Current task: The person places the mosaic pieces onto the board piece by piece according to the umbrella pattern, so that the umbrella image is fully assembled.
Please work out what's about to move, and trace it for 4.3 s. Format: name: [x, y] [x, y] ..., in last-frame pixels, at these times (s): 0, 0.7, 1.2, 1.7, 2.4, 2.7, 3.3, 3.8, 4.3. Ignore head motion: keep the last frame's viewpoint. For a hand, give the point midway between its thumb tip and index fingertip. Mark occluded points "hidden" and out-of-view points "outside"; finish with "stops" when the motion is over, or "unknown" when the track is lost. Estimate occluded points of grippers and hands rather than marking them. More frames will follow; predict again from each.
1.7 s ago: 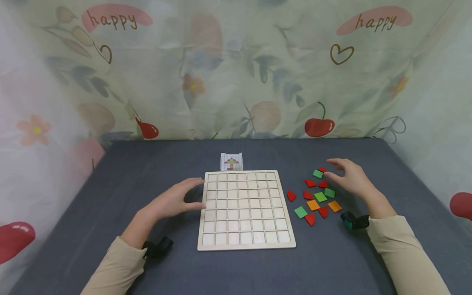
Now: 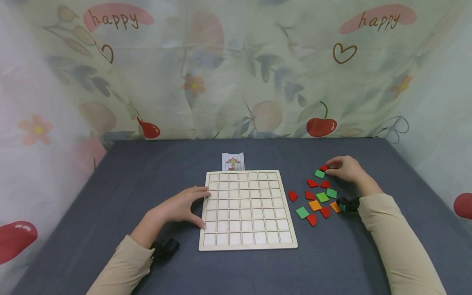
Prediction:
red triangle tile: [324, 168] [287, 171] [267, 180] [249, 184] [244, 186] stops
right hand: [322, 168] [288, 170] [267, 179] [250, 182] [245, 183] [244, 184] [247, 182] [277, 178] [288, 194]

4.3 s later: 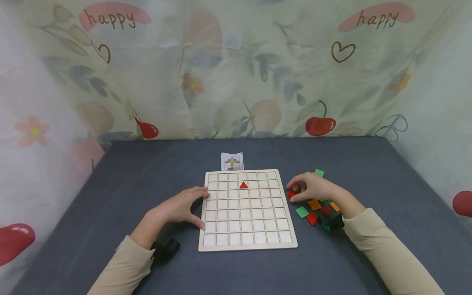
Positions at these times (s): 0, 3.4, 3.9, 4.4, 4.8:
red quarter-circle tile: [292, 195] [254, 191] stops
right hand: [288, 194] [254, 189] [254, 189] [253, 189] [259, 186]

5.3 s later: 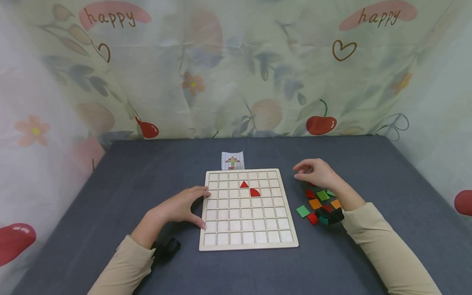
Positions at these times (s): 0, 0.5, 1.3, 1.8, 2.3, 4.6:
red quarter-circle tile: [312, 181] [312, 181] [307, 178] [297, 178] [285, 184] [266, 200]
right hand: [293, 174] [306, 181] [303, 180] [292, 179] [281, 184] [264, 201]

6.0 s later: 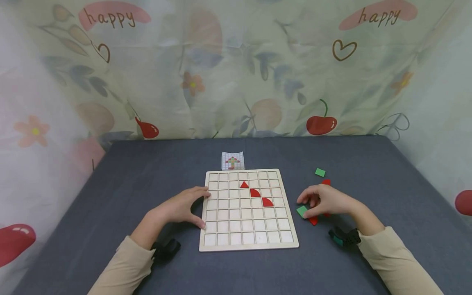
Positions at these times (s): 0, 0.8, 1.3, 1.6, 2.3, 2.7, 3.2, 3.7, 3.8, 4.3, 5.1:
green square tile: [302, 211] [300, 209] [295, 197] [289, 193] [275, 191] [267, 190] [260, 188] [250, 190] [248, 190] [245, 192] [245, 192]
right hand: [298, 208] [296, 209] [289, 198] [283, 193] [270, 191] [264, 189] [257, 189] [247, 190] [246, 190] [242, 192] [242, 192]

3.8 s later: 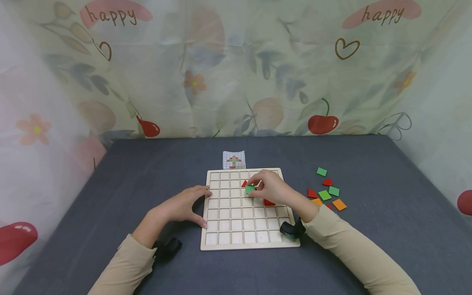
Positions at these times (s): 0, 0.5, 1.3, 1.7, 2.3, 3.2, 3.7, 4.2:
green square tile: [322, 171] [322, 171] [322, 171] [322, 171] [322, 171] [321, 172] [321, 170] [311, 169]
right hand: [247, 189] [244, 191] [244, 191] [245, 190] [285, 174] [319, 171] [320, 171] [310, 170]

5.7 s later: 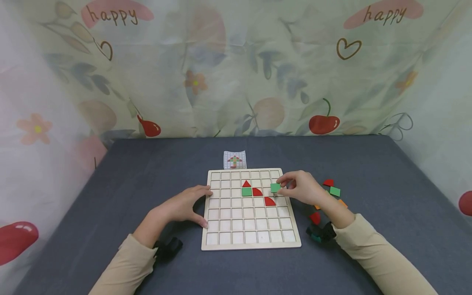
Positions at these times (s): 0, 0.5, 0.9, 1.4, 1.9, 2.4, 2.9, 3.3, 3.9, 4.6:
green square tile: [276, 188] [267, 194] [262, 199] [259, 201] stops
orange square tile: [317, 207] [317, 207] [317, 207] [317, 207] [317, 207] [317, 207] [317, 207] [318, 203] [316, 204] [295, 195]
right hand: [277, 186] [269, 193] [263, 197] [260, 200] [260, 200] [266, 192] [297, 186] [312, 200] [312, 203] [292, 195]

